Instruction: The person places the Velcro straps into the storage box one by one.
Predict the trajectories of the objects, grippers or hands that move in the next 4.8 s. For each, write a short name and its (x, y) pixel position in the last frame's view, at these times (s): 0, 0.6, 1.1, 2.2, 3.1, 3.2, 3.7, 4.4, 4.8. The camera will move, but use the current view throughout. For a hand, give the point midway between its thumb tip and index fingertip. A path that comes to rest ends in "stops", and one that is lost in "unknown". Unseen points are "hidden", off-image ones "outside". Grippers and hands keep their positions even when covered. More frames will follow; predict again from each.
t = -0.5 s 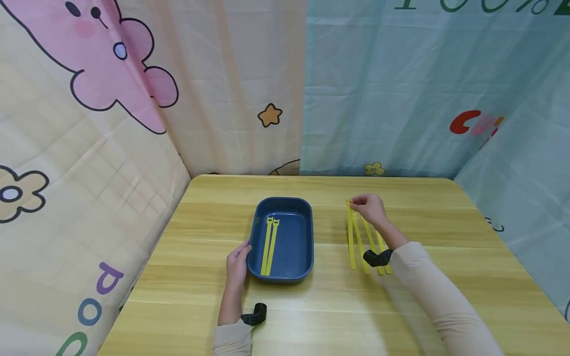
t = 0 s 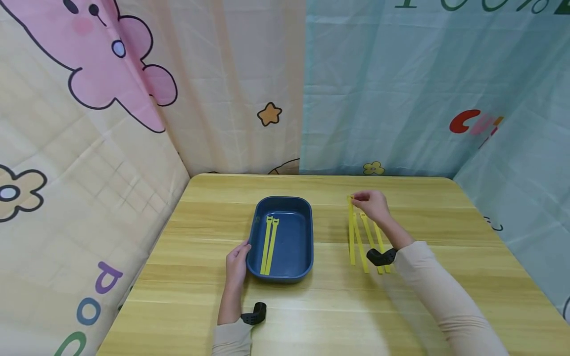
yellow Velcro strap: (352, 230) (349, 224) (347, 214) (328, 205) (300, 219) (297, 221) (284, 234) (280, 240) (278, 240)
right hand: (351, 200) (349, 194) (347, 186) (333, 177) (310, 190) (307, 193) (291, 206) (285, 212) (282, 212)

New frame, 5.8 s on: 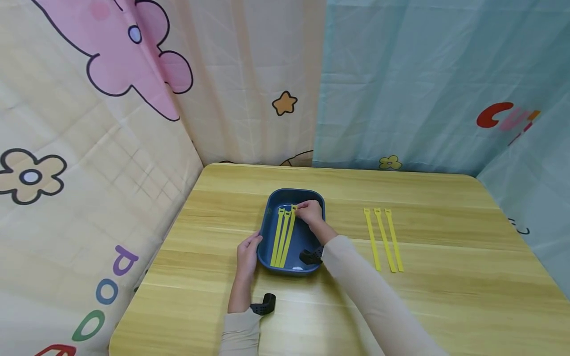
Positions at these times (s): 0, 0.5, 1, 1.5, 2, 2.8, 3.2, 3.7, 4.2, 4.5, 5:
right hand: (293, 211) (295, 213) (295, 213) (296, 212) (295, 211) (304, 200) (325, 198) (345, 203) (359, 206) (366, 205) (371, 207)

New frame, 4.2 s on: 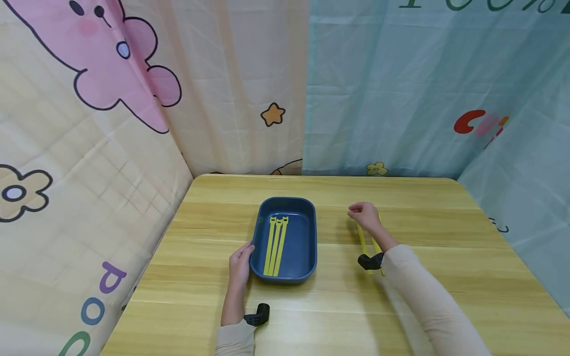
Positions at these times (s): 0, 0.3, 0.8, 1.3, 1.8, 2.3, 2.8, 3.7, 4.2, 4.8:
yellow Velcro strap: (363, 244) (363, 244) (363, 244) (363, 244) (363, 244) (364, 243) (365, 242) (361, 240) (361, 235) (362, 233)
right hand: (348, 211) (355, 210) (360, 212) (359, 214) (357, 214) (356, 216) (357, 215) (358, 209) (361, 206) (365, 203)

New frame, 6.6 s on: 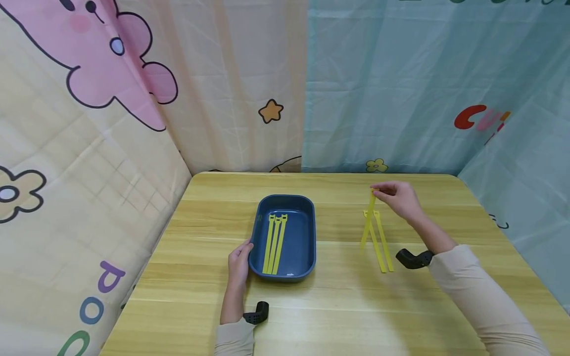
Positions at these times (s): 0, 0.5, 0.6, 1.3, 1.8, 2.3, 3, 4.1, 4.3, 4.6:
yellow Velcro strap: (368, 219) (362, 213) (359, 211) (339, 206) (321, 218) (307, 230) (292, 243) stops
right hand: (371, 191) (366, 185) (364, 183) (349, 178) (331, 188) (313, 200) (294, 216) (295, 209) stops

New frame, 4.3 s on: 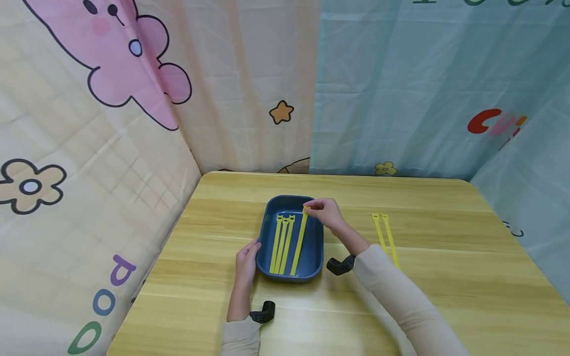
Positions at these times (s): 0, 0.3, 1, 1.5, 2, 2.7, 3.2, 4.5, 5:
right hand: (303, 208) (301, 209) (296, 213) (295, 213) (295, 213) (295, 215) (296, 215) (321, 198) (337, 203)

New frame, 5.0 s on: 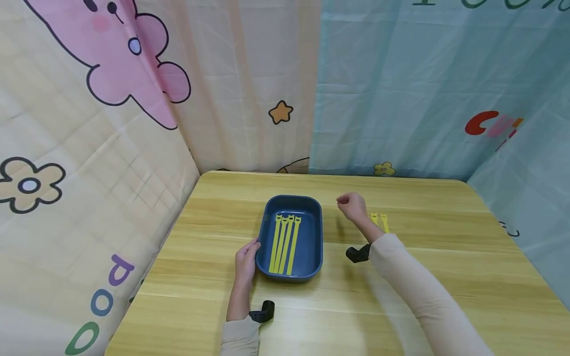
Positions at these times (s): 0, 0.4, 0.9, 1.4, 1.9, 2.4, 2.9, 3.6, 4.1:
yellow Velcro strap: (375, 221) (375, 221) (375, 221) (375, 221) (375, 221) (375, 221) (383, 238) (392, 238) (400, 240)
right hand: (336, 203) (345, 205) (356, 206) (369, 207) (379, 212) (375, 215) (373, 216) (374, 213) (379, 209)

